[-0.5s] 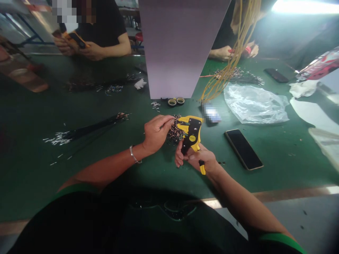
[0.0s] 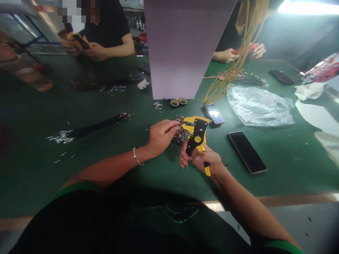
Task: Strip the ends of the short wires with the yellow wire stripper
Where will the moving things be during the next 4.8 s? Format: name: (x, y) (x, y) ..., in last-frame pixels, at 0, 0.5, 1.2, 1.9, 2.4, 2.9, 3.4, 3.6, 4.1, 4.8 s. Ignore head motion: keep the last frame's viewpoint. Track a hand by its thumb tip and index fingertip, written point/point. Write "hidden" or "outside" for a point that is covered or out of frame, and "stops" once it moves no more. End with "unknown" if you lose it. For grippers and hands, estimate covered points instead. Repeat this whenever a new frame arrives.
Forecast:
yellow and black wire stripper: (198, 136) (197, 137) (197, 139) (197, 139) (192, 138) (190, 138) (189, 135) (188, 134) (193, 135) (198, 133)
left hand: (178, 126)/(181, 126) (179, 126)/(180, 123) (181, 126)/(180, 124) (181, 127)/(181, 125) (178, 127)/(181, 125) (176, 124)/(179, 124) (176, 123)/(179, 124) (174, 122)/(177, 124) (173, 121)/(176, 123) (172, 119)/(177, 122)
right hand: (197, 161)/(188, 151) (195, 162)/(187, 151) (194, 163)/(186, 153) (190, 161)/(188, 155) (186, 156)/(186, 151) (183, 154)/(184, 149) (184, 152)/(185, 146) (183, 150)/(184, 144) (187, 151)/(188, 145) (198, 141)/(203, 137)

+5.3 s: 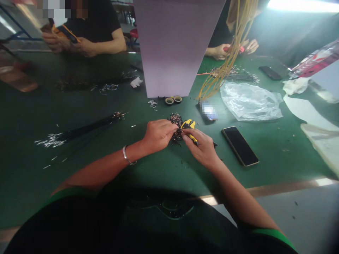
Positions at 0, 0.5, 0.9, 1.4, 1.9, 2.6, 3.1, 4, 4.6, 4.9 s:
yellow and black wire stripper: (191, 129) (191, 129) (191, 129) (194, 133) (200, 132) (204, 131) (208, 130) (199, 133) (181, 131) (186, 128)
short black wires: (179, 128) (170, 120) (169, 119) (170, 114) (165, 118) (167, 121) (168, 123) (165, 120) (162, 119) (164, 123)
left hand: (175, 129)/(178, 131) (169, 121)/(172, 125) (167, 119)/(171, 123) (167, 115)/(171, 118) (163, 118)/(167, 122) (165, 121)/(168, 125) (166, 124)/(169, 126) (163, 121)/(166, 124) (159, 120)/(163, 124) (161, 123)/(165, 128)
right hand: (185, 137)/(181, 134) (189, 138)/(188, 145) (184, 136)/(182, 128) (196, 143)/(197, 131) (201, 141)/(199, 131) (203, 142)/(201, 131) (202, 139)/(201, 128) (191, 146)/(190, 141) (175, 148)/(169, 138) (179, 147)/(172, 135)

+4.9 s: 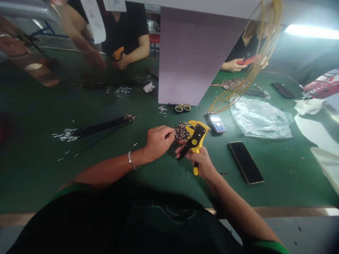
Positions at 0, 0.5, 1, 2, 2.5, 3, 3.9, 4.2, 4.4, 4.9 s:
yellow and black wire stripper: (195, 140) (191, 141) (187, 139) (184, 141) (184, 139) (185, 137) (199, 140) (196, 143) (194, 145) (192, 147)
short black wires: (175, 131) (179, 138) (181, 142) (178, 143) (179, 142) (180, 139) (177, 128) (177, 131) (178, 132) (177, 133)
left hand: (172, 131)/(174, 136) (175, 137)/(178, 144) (179, 142)/(182, 146) (180, 145)/(184, 149) (180, 144)/(184, 149) (181, 140)/(182, 145) (174, 130)/(178, 130) (174, 132)/(177, 134) (175, 133)/(177, 135) (176, 136)/(176, 140)
right hand: (187, 157)/(180, 144) (182, 156)/(181, 151) (185, 153)/(184, 142) (185, 152)/(186, 149) (184, 151)/(187, 151) (184, 148)/(186, 150) (193, 153)/(189, 146) (191, 159)/(185, 151) (190, 162)/(185, 153) (189, 164)/(183, 156)

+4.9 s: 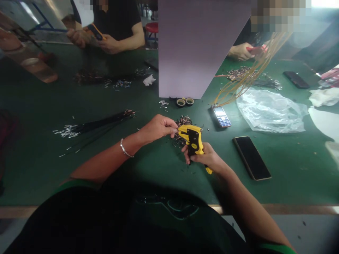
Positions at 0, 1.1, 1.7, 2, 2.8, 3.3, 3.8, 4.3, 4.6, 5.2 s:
yellow and black wire stripper: (194, 143) (190, 142) (189, 138) (187, 136) (205, 134) (208, 135) (208, 135) (202, 134) (202, 133) (198, 133)
short black wires: (177, 128) (176, 127) (177, 125) (175, 124) (182, 130) (188, 142) (185, 136) (175, 123) (175, 122) (177, 121)
left hand: (177, 131)/(177, 136) (174, 128)/(177, 129) (177, 126)/(178, 128) (176, 126)/(177, 128) (178, 131)/(182, 133) (186, 142)/(187, 147) (182, 135)/(185, 138) (173, 123)/(175, 125) (172, 123)/(174, 126) (174, 120)/(175, 125)
right hand: (191, 160)/(184, 152) (186, 157)/(185, 153) (187, 155)/(187, 150) (187, 154)/(187, 150) (195, 148)/(194, 142) (195, 150)/(195, 144) (195, 147)/(196, 141) (189, 150)/(189, 136) (193, 146)/(192, 136) (190, 150)/(188, 137)

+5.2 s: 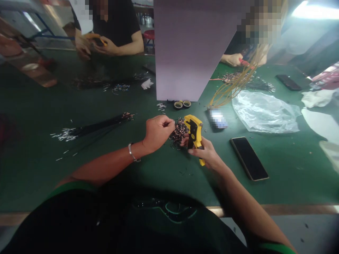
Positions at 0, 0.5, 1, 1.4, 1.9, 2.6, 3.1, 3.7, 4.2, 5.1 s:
yellow and black wire stripper: (195, 134) (196, 133) (193, 133) (193, 134) (188, 135) (187, 136) (189, 134) (190, 132) (198, 135) (196, 140)
short black wires: (174, 123) (178, 123) (183, 131) (185, 134) (181, 136) (179, 135) (183, 136) (179, 130) (175, 121) (177, 127)
left hand: (172, 122)/(172, 127) (176, 123)/(177, 127) (181, 132)/(183, 138) (182, 136)/(185, 141) (182, 138)/(186, 140) (181, 141)/(184, 141) (182, 138)/(183, 142) (181, 131)/(181, 133) (175, 122)/(175, 124) (177, 129)/(176, 130)
right hand: (188, 151)/(186, 138) (190, 151)/(186, 138) (187, 150)/(187, 145) (188, 150)/(188, 147) (189, 150)/(188, 140) (187, 149)/(188, 145) (189, 148)/(191, 147) (190, 147)/(191, 144) (196, 156)/(188, 145) (194, 162)/(185, 151)

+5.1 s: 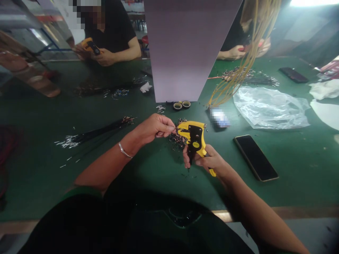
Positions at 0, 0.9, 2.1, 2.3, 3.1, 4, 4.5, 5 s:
yellow and black wire stripper: (196, 141) (195, 141) (195, 142) (195, 142) (189, 141) (186, 139) (200, 134) (207, 131)
short black wires: (176, 128) (175, 128) (176, 129) (176, 129) (174, 128) (172, 128) (178, 127) (185, 136)
left hand: (175, 130)/(175, 132) (175, 130)/(174, 132) (175, 131)/(175, 133) (175, 132)/(175, 132) (173, 130)/(174, 131) (174, 130)/(174, 131) (176, 129)/(177, 130) (181, 137)/(185, 140)
right hand: (195, 164)/(186, 153) (194, 165)/(186, 155) (193, 165)/(187, 156) (192, 164)/(188, 156) (186, 159)/(185, 152) (185, 157)/(185, 150) (195, 155)/(192, 146) (198, 148)/(196, 139)

